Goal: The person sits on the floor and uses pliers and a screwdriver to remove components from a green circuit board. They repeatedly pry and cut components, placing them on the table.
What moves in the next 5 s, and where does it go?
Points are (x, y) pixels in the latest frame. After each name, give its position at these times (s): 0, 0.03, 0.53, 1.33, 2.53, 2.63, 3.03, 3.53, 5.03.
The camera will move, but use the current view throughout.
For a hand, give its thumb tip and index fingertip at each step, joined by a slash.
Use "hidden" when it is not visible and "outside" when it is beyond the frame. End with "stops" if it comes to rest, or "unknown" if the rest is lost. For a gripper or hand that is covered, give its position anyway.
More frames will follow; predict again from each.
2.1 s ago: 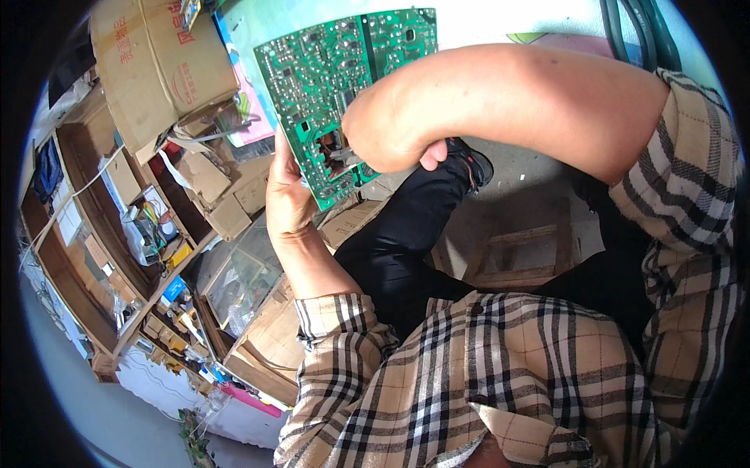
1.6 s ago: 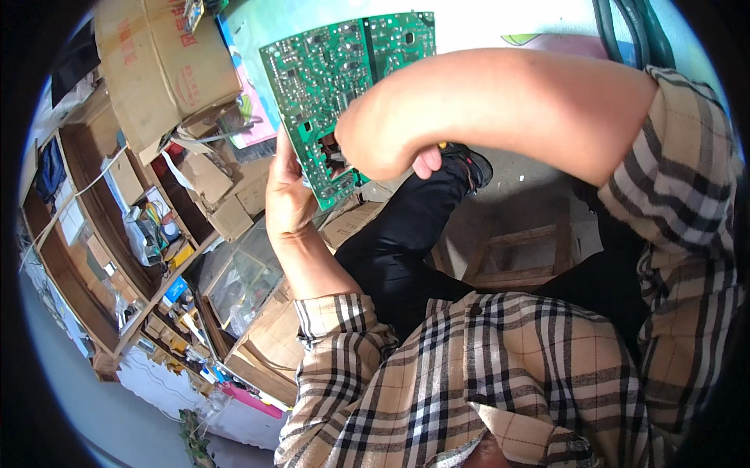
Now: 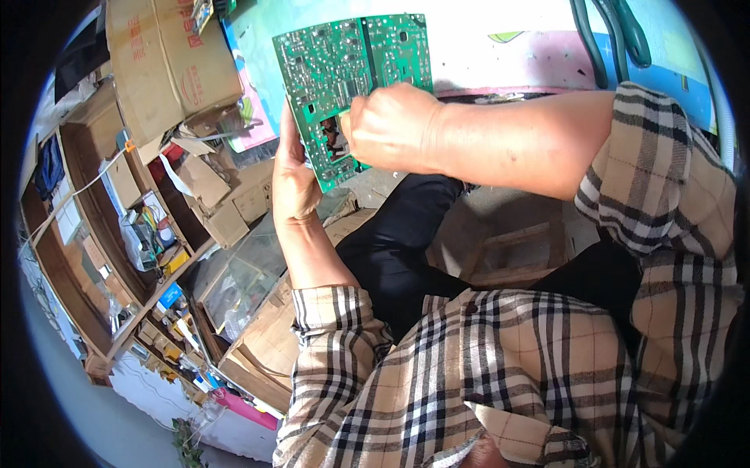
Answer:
green and tan circuit board: (345, 77) (345, 76) (351, 82) (347, 81) (359, 69) (362, 64) (467, 53) (483, 41) outside
small yellow-handled cutters: hidden hidden (358, 139) (367, 143) hidden hidden hidden (529, 100) (389, 56)
yellow-taped copper transformer: hidden hidden hidden hidden hidden hidden (450, 81) (487, 82) (372, 22)
left hand: (334, 144)/(299, 96) (334, 142)/(300, 95) (336, 139)/(308, 93) (339, 148)/(301, 91) (351, 139)/(315, 79) (354, 136)/(319, 70) (452, 108)/(452, 56) (484, 100)/(482, 49) (406, 26)/(341, 3)
right hand: (374, 140)/(370, 123) (374, 137)/(371, 120) (365, 154)/(391, 161) (381, 158)/(412, 163) (386, 125)/(381, 115) (386, 116)/(381, 104) (508, 73)/(509, 60) (535, 87)/(540, 78) (468, 12)/(467, 1)

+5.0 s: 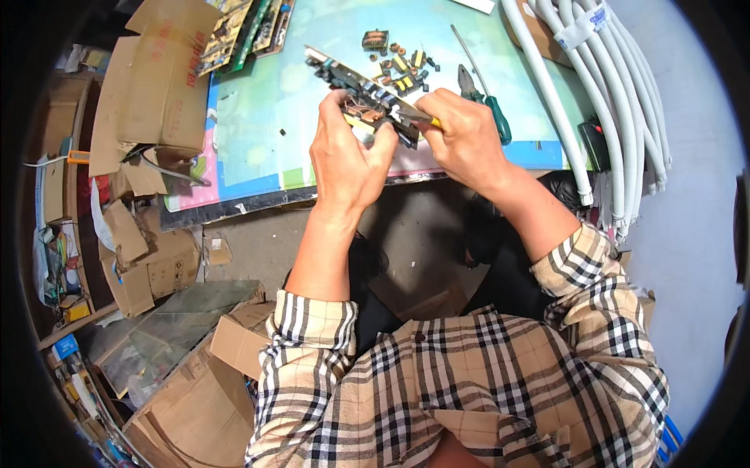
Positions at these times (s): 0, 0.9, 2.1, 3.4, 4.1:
green and tan circuit board: (369, 94) (354, 113) (358, 108) (353, 114) (354, 114)
small yellow-handled cutters: (429, 119) (439, 106) (426, 124) stops
large green-handled pliers: (471, 90) (471, 90) (489, 109) (446, 176) (436, 173)
yellow-taped copper transformer: (363, 117) (350, 131) (371, 133) (370, 139) (368, 140)
left hand: (384, 125)/(347, 97) (372, 132)/(344, 127) (387, 135)/(353, 122) (382, 145)/(353, 134) (380, 152)/(358, 131)
right hand: (424, 122)/(426, 115) (433, 123)/(443, 115) (482, 116)/(489, 129) (469, 231)/(439, 211) (464, 222)/(427, 202)

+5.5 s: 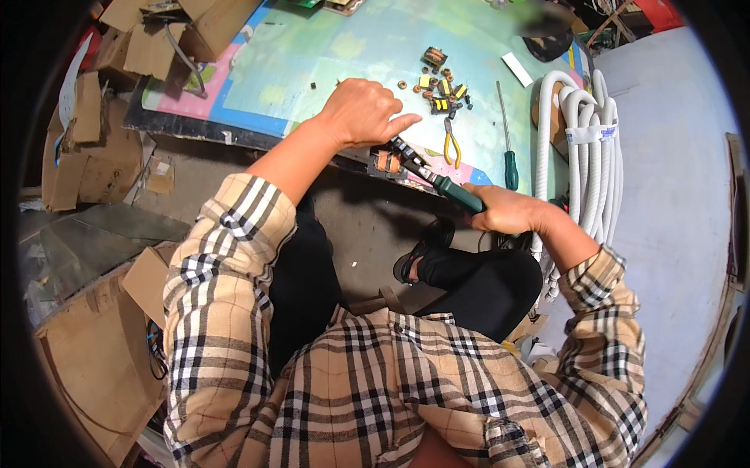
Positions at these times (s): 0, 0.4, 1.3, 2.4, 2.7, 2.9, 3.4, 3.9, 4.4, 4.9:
green and tan circuit board: (396, 143) (429, 123) (422, 115) (387, 133) (381, 140) (356, 129) (357, 123) (362, 116) (368, 124) (373, 119)
large green-handled pliers: (443, 185) (474, 169) (462, 173) (452, 137) (449, 183) (426, 200) (396, 170) (395, 168) (401, 171) (391, 171)
yellow-taped copper transformer: (388, 163) (416, 144) (410, 131) (406, 134) (396, 132) (360, 99) (354, 104) (358, 101) (364, 109) (373, 110)
left hand: (412, 117)/(383, 116) (437, 91)/(410, 101) (435, 73)/(407, 89) (390, 118)/(382, 107) (380, 124)/(364, 118) (340, 98)/(323, 104) (331, 111)/(317, 125) (326, 108)/(318, 123) (328, 112)/(323, 122) (339, 116)/(332, 122)
right hand: (472, 226)/(464, 202) (508, 208)/(502, 178) (479, 213)/(473, 207) (480, 161)/(481, 155) (460, 214)/(453, 220) (433, 222)/(417, 230) (410, 210)/(369, 204) (422, 215)/(370, 214) (434, 219)/(374, 220) (405, 224)/(365, 216)

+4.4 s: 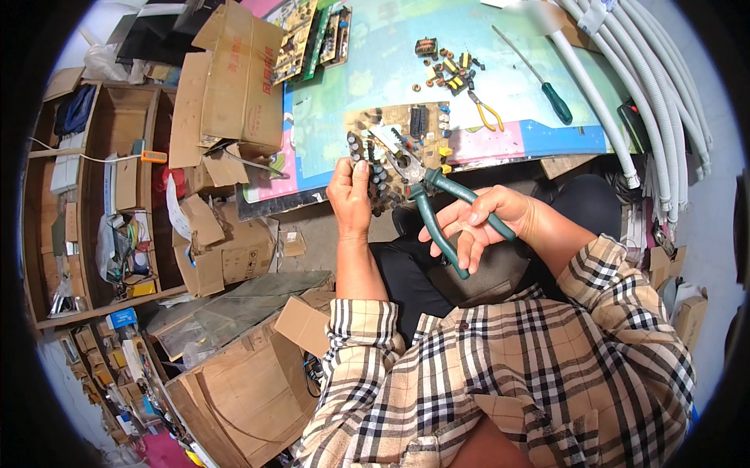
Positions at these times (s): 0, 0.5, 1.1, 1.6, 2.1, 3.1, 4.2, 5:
green and tan circuit board: (400, 150) (399, 145) (389, 145) (398, 152) (400, 136) (386, 129) (386, 124) (383, 122)
large green-handled pliers: (430, 187) (429, 186) (438, 177) (439, 180) (441, 169) (466, 184) (389, 71) (431, 134)
yellow-taped copper transformer: (388, 140) (394, 138) (398, 122) (403, 131) (410, 124) (392, 113) stops
left hand: (360, 162)/(364, 169) (370, 161)/(369, 167) (377, 152)/(369, 161) (384, 151)/(373, 159) (398, 144)/(384, 153) (389, 150)/(376, 159) (404, 142)/(399, 153) (401, 142)/(394, 153)
right hand: (477, 217)/(429, 237) (459, 228)/(426, 233) (458, 213)/(460, 199) (457, 218)/(445, 216) (471, 203)/(436, 211) (482, 223)/(454, 219) (422, 134)/(421, 111) (451, 166)/(460, 155)

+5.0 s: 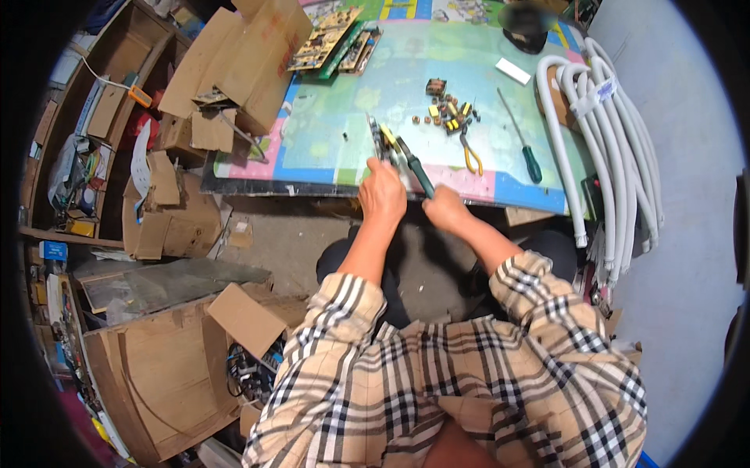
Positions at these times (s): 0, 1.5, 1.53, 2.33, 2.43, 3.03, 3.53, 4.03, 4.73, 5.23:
green and tan circuit board: (381, 143) (375, 155) (374, 156) (380, 163) (375, 165) (375, 171) (381, 171) (370, 177) (363, 184) (368, 192)
small yellow-handled cutters: (469, 152) (469, 152) (469, 152) (469, 152) (469, 152) (469, 152) (481, 151) (476, 147) (389, 170) (405, 178)
large green-handled pliers: (415, 167) (397, 86) (401, 86) (417, 169) (416, 159) (509, 133) (517, 142) stops
yellow-taped copper transformer: (390, 137) (377, 139) (377, 140) (381, 137) (377, 132) (380, 147) (388, 147) (377, 148) (380, 164) (384, 177)
left hand: (390, 165)/(379, 173) (380, 171)/(370, 180) (381, 171)/(371, 180) (373, 174)/(360, 180) (369, 175)/(356, 182) (366, 173)/(351, 178) (376, 167)/(376, 156) (360, 165)/(368, 160) (350, 191)/(358, 178) (354, 201)/(366, 187)
right hand: (424, 200)/(434, 193) (402, 144)/(412, 139) (402, 141)/(412, 136) (415, 194)/(422, 195) (418, 197)/(424, 201) (504, 162)/(521, 157) (464, 171)/(481, 159) (454, 163)/(458, 169) (372, 191)/(374, 201) (380, 198)/(383, 220)

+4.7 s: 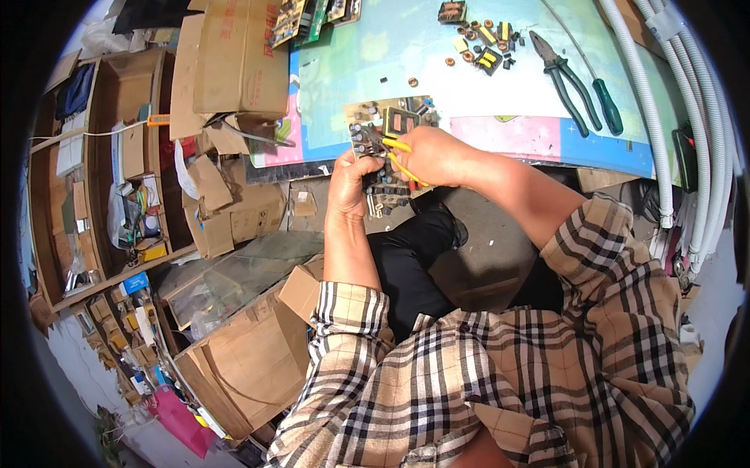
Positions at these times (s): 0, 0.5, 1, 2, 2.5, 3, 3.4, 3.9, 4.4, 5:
green and tan circuit board: (389, 150) (395, 159) (397, 158) (400, 150) (407, 120) (419, 108) (414, 110) (420, 110) (387, 126) (350, 115)
small yellow-handled cutters: (395, 150) (410, 164) (411, 161) (401, 146) (422, 91) (442, 88) (431, 92) (441, 89) (519, 61) (544, 59)
yellow-taped copper transformer: (402, 122) (410, 136) (415, 137) (412, 124) (421, 68) (437, 64) (432, 72) (429, 63) (503, 59) (524, 58)
left hand: (376, 163)/(381, 145) (381, 175)/(392, 154) (386, 181)/(394, 156) (388, 172)/(394, 156) (400, 126)/(408, 111) (413, 113)/(414, 88) (412, 104)/(409, 90) (408, 107)/(408, 90) (356, 118)/(355, 99) (301, 132)/(303, 107)
right hand: (400, 158)/(406, 166) (405, 171)/(415, 195) (406, 170)/(415, 191) (397, 161)/(413, 173) (427, 99)/(440, 106) (423, 93)/(436, 115) (417, 98)/(427, 120) (442, 99)/(452, 109) (512, 68)/(521, 77) (545, 65)/(552, 63)

